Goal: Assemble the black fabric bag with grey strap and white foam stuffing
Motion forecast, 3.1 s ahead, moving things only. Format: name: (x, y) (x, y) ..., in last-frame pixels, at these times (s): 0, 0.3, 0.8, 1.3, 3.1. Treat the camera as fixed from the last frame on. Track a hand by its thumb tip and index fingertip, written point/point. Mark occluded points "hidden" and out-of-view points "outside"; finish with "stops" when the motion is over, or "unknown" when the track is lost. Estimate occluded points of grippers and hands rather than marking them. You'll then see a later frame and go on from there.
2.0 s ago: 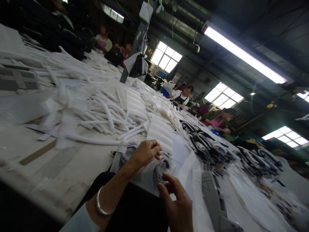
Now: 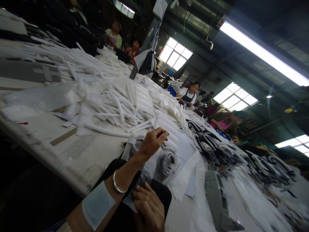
black fabric bag with grey strap: (138, 187) (138, 187) (138, 187) (138, 187) (144, 171)
translucent white wrapping strip: (146, 174) (146, 182) (152, 173) (144, 186) outside
left hand: (168, 134)/(168, 136) (166, 166)/(167, 167) (130, 208)/(145, 193) (117, 224)/(146, 199) (140, 194)/(152, 174)
right hand: (136, 207)/(133, 207) (137, 206)/(133, 207) outside outside outside

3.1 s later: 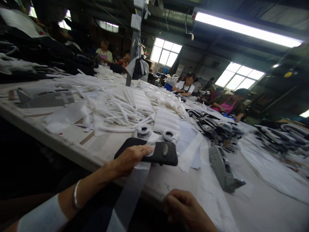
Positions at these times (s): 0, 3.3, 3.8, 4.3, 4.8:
black fabric bag with grey strap: (150, 151) (160, 153) stops
translucent white wrapping strip: (133, 190) (152, 182) (153, 180) (150, 185) (151, 186)
left hand: (147, 164)/(155, 151) (145, 159)/(165, 154) (145, 153)/(163, 148) (144, 156)/(161, 151) (145, 157)/(161, 152)
right hand: (169, 192)/(167, 202) (166, 160)/(168, 163) (163, 159)/(165, 161) (162, 172)/(165, 172) (161, 176)/(163, 179)

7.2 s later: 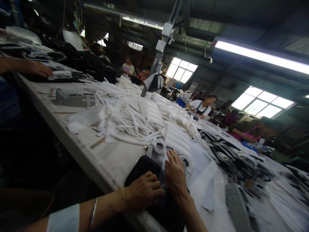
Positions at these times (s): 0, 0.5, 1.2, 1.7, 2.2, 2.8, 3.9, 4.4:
translucent white wrapping strip: (163, 173) (162, 179) (162, 176) (164, 173) (165, 176) (165, 173) (163, 179) (164, 180)
left hand: (158, 205)/(160, 195) (159, 203)/(156, 198) (155, 206)/(152, 200) (153, 215)/(156, 203) (157, 205)/(154, 201) (155, 207)/(165, 192) (147, 210)/(164, 196) (150, 208)/(164, 196)
right hand: (167, 162)/(165, 153) (160, 161)/(163, 154) (166, 190)/(163, 177) (167, 198)/(159, 185) (165, 204)/(157, 193) (169, 208)/(162, 197) outside outside

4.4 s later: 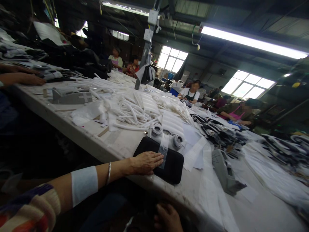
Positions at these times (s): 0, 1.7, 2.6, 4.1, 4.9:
translucent white wrapping strip: (163, 151) (164, 148) (163, 182) (163, 151) (163, 147)
left hand: (154, 172)/(164, 162) (155, 167)/(164, 162) (165, 168)/(168, 162) (159, 170)/(161, 168) (162, 166)/(159, 167)
right hand: (158, 203)/(158, 207) (162, 213)/(160, 211) unknown

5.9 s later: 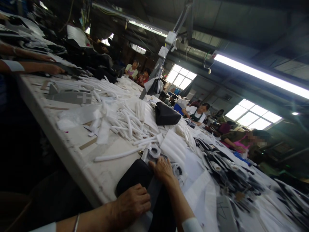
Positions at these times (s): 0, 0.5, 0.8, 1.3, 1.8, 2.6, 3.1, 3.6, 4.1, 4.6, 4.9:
translucent white wrapping strip: (154, 188) (154, 191) (155, 185) (151, 207) (154, 204) (156, 187) (155, 184) (157, 192) (154, 191) stops
left hand: (148, 209)/(144, 211) (148, 207)/(145, 209) (147, 203)/(146, 204) (154, 197)/(148, 199) (144, 204)/(147, 204) (137, 207)/(145, 208) (140, 208)/(145, 208) (137, 219)/(145, 214) (132, 229)/(138, 230) (132, 223)/(138, 229) (132, 224)/(140, 227)
right hand: (151, 162)/(157, 158) (153, 176)/(156, 167) (158, 210)/(152, 191) (154, 205)/(151, 198) (154, 218)/(151, 215) (160, 177)/(162, 182) (151, 188)/(155, 199) (156, 201)/(158, 215) (146, 209)/(148, 220) (146, 212)/(147, 223) (143, 215)/(147, 227)

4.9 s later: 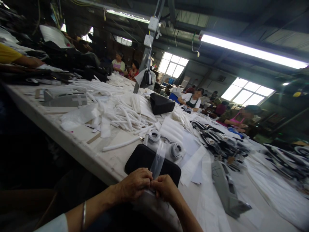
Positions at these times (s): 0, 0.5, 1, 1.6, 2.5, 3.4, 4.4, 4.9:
translucent white wrapping strip: (156, 166) (156, 175) (156, 168) (157, 174) (156, 170) (158, 160) (160, 156) (159, 155)
left hand: (142, 190)/(149, 190) (149, 181)/(153, 184) (150, 175)/(153, 178) (149, 176)/(155, 158) (150, 170)/(156, 154) (158, 169)/(161, 166) (156, 167)/(163, 161) (153, 165)/(164, 161)
right hand: (150, 183)/(155, 189) (156, 188)/(158, 192) (161, 186)/(155, 170) (161, 174)/(154, 173) (157, 156)/(158, 159) (160, 151)/(161, 155) (162, 152)/(160, 149) (226, 178)/(222, 177)

